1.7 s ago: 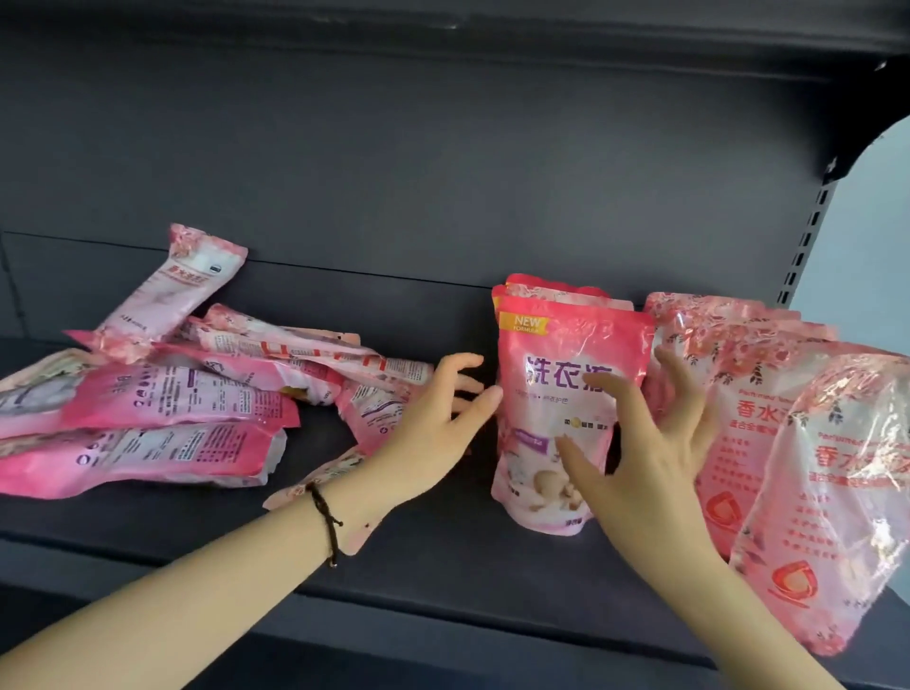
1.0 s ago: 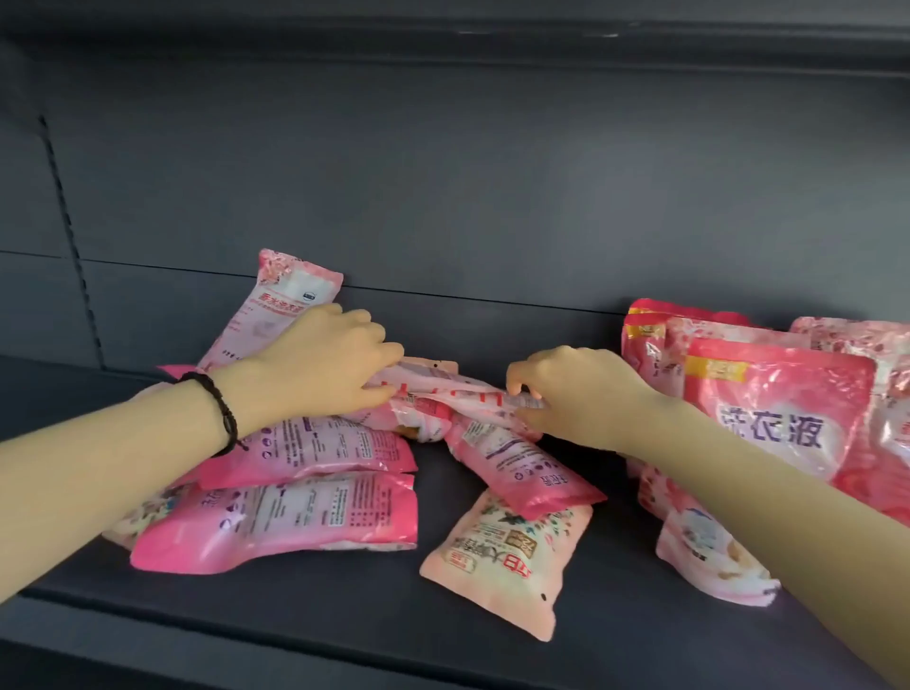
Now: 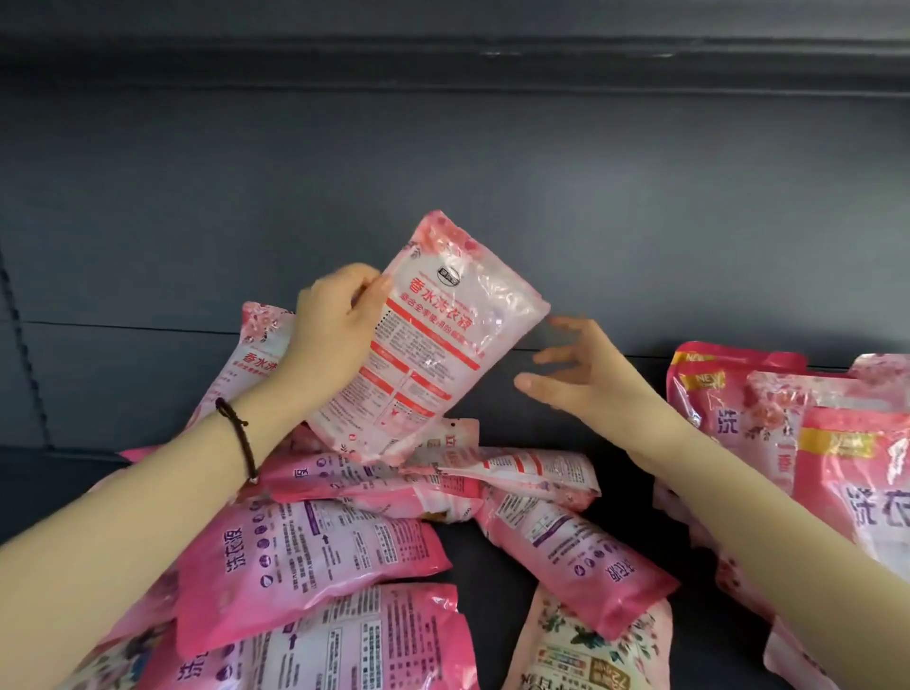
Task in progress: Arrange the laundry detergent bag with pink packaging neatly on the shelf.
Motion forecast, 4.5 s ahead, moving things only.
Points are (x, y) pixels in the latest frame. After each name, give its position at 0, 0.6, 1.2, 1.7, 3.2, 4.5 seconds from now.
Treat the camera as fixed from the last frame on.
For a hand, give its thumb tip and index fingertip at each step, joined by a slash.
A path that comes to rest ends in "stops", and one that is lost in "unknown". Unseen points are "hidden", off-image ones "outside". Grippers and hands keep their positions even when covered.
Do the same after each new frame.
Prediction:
pale pink perfumed detergent pouch: (424, 341) (473, 397) outside outside outside outside
pale pink perfumed detergent pouch: (519, 472) (519, 472) (519, 472) (519, 472) (441, 450) (579, 424)
left hand: (387, 276)/(387, 306) (396, 330)/(422, 346) (802, 516)/(825, 523) outside (438, 467)/(425, 439) (539, 396)/(542, 400)
right hand: (514, 379)/(537, 326) (563, 369)/(522, 392) outside outside (460, 485)/(465, 464) (615, 404)/(612, 403)

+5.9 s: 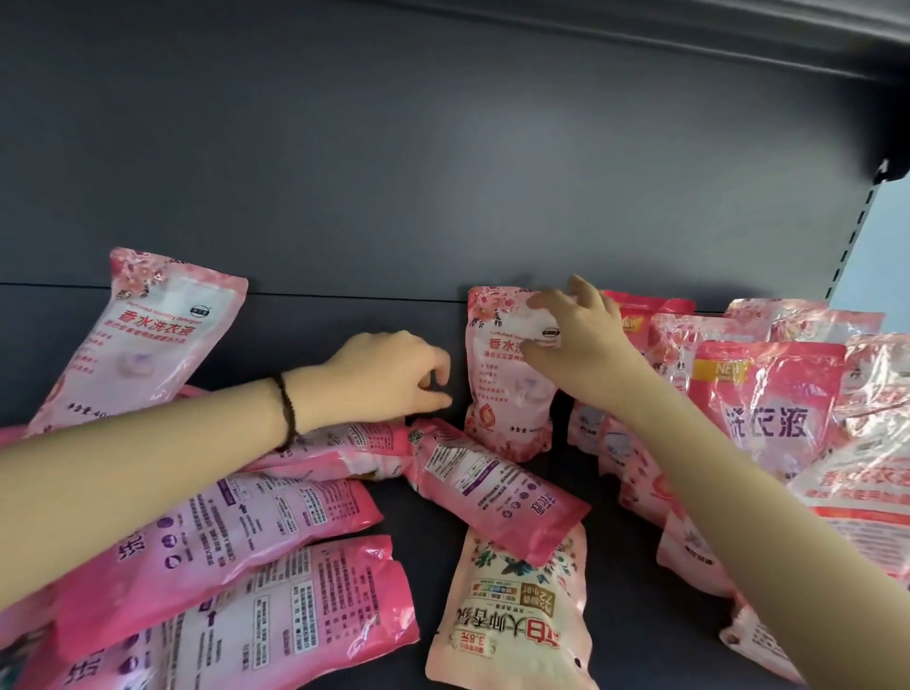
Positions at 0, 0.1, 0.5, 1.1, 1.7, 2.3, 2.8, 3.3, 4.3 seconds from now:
bright pink detergent pouch: (493, 488) (493, 488) (493, 488) (518, 507) (498, 458) (482, 385) (507, 397) (512, 380) (512, 380)
left hand: (453, 397)/(444, 380) (450, 422)/(448, 397) (455, 487)/(460, 443) (538, 581)/(549, 535) (496, 397)/(494, 409) (425, 287)/(428, 318) (446, 307)/(455, 329) (463, 491)/(464, 460) outside/(522, 601)
right hand: (527, 344)/(532, 297) (533, 350)/(529, 312) (506, 468)/(492, 421) (556, 507)/(539, 466) (543, 457)/(537, 388) (521, 319)/(510, 310) (544, 318)/(528, 313) (549, 464)/(515, 430) outside

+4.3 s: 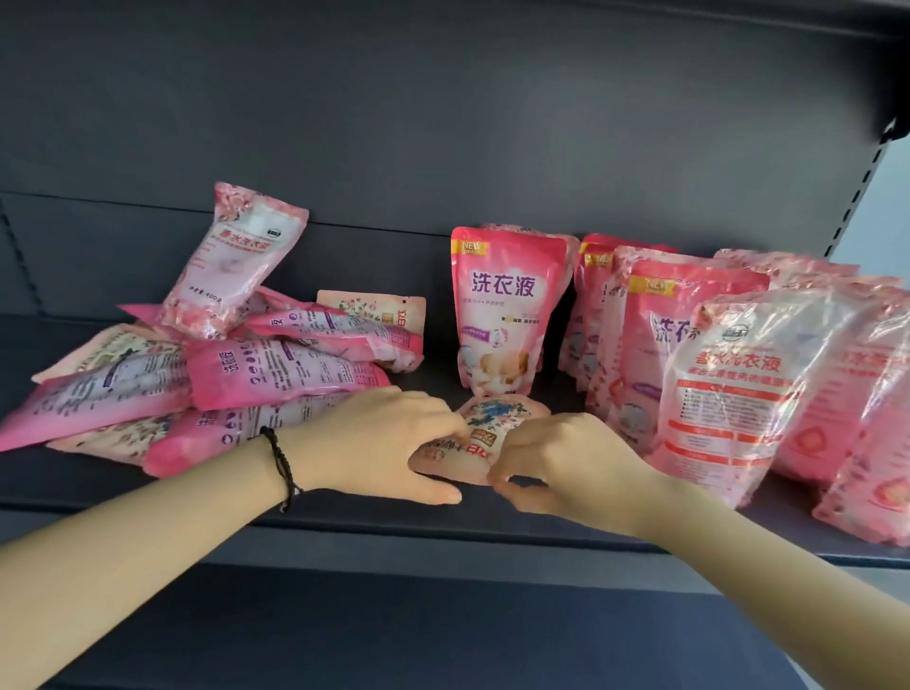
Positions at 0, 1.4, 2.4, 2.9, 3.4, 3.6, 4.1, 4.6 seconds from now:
small peach floral pouch: (476, 438) (513, 345) stops
pale pink perfumed detergent pouch: (232, 263) (232, 263) (232, 263) (236, 272) (217, 216) (241, 183) (416, 240) (540, 365)
left hand: (465, 491)/(476, 430) (456, 303)/(454, 277) (208, 325)/(196, 315) (212, 226)/(213, 256) (172, 167)/(178, 193) (183, 130)/(189, 162) (342, 185)/(354, 211) (486, 317)/(491, 333)
right hand: (500, 482)/(498, 488) (526, 286)/(524, 227) (337, 319)/(347, 307) (282, 244)/(290, 269) (264, 185)/(259, 205) (303, 147)/(285, 170) (493, 186)/(472, 214) (617, 310)/(601, 328)

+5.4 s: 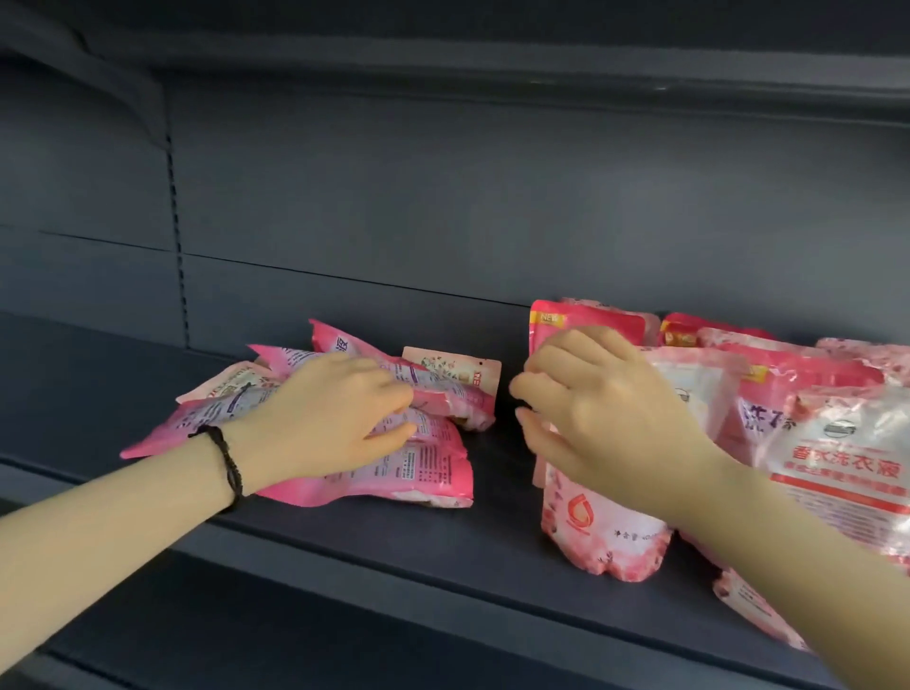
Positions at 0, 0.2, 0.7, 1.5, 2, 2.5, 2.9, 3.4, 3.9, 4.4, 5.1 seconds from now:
small peach floral pouch: (452, 371) (452, 371) (452, 371) (443, 365) (446, 345) (440, 319) (442, 335) (433, 343) (439, 334) (348, 285) (348, 285)
bright pink detergent pouch: (434, 391) (434, 391) (434, 391) (434, 391) (434, 391) (434, 391) (434, 391) (434, 391) (434, 391) (434, 391) (378, 397)
left hand: (416, 420)/(387, 418) (361, 398)/(347, 384) (356, 338)/(356, 333) (429, 341)/(428, 338) (444, 335)/(455, 317) (443, 332)/(446, 328) (441, 344)/(451, 337) (439, 354)/(445, 352) (456, 349)/(461, 349) (385, 339)/(398, 332) (326, 374)/(349, 360)
right hand: (532, 395)/(538, 398) (455, 410)/(461, 408) (427, 349)/(432, 340) (487, 363)/(495, 370) (484, 318)/(478, 320) (476, 297)/(489, 274) (489, 344)/(484, 355) (489, 360)/(479, 373) (505, 353)/(497, 368) (438, 351)/(432, 333) (375, 399)/(374, 394)

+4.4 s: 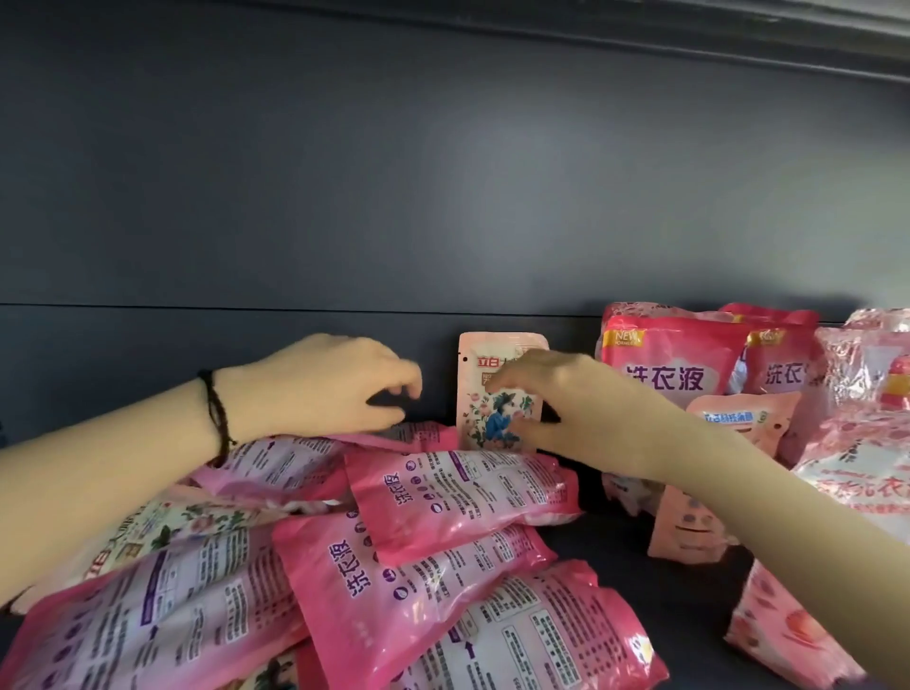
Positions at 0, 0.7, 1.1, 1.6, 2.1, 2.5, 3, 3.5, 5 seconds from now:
bright pink detergent pouch: (462, 498) (399, 519) (474, 435) (514, 408) (517, 410) (516, 404) (472, 410) stops
bright pink detergent pouch: (405, 583) (405, 583) (405, 583) (405, 583) (405, 583) (405, 583) (405, 583) (395, 593) (546, 449)
left hand: (409, 409)/(418, 391) (353, 505)/(376, 465) (400, 455)/(397, 379) (455, 343)/(455, 345) (465, 343)/(460, 348) (474, 328)/(462, 330) (359, 546)/(367, 513) (322, 631)/(349, 604) (495, 423)/(487, 418)
right hand: (511, 420)/(486, 389) (451, 528)/(437, 514) (522, 380)/(500, 378) (573, 368)/(556, 371) (580, 376)/(565, 370) (540, 353)/(525, 301) (511, 543)/(473, 497) (417, 660)/(388, 593) (590, 406)/(592, 377)

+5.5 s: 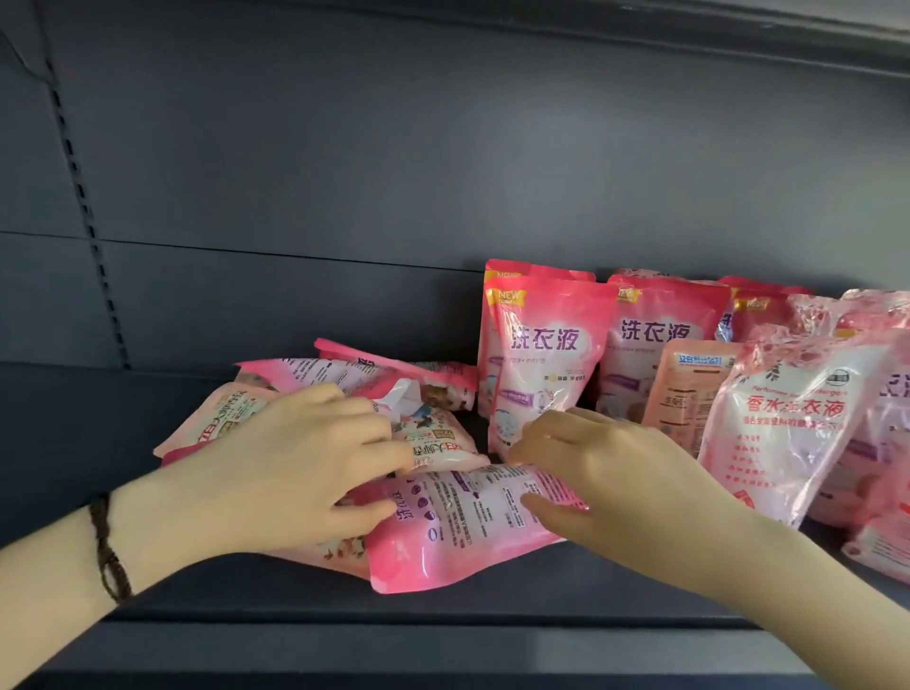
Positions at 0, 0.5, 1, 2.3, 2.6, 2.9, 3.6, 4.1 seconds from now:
bright pink detergent pouch: (469, 519) (442, 527) (482, 506) (549, 399) (570, 401) stops
left hand: (402, 506)/(407, 482) (341, 537)/(361, 486) (348, 577)/(374, 499) (498, 387)/(500, 371) (527, 390)/(522, 376) (513, 389)/(509, 372) (300, 470)/(298, 455) (174, 498)/(195, 468)
right hand: (517, 495)/(492, 453) (412, 587)/(400, 516) (422, 569)/(426, 565) (624, 381)/(619, 384) (633, 391)/(631, 373) (619, 399)/(631, 381) (436, 461)/(419, 431) (196, 545)/(208, 502)

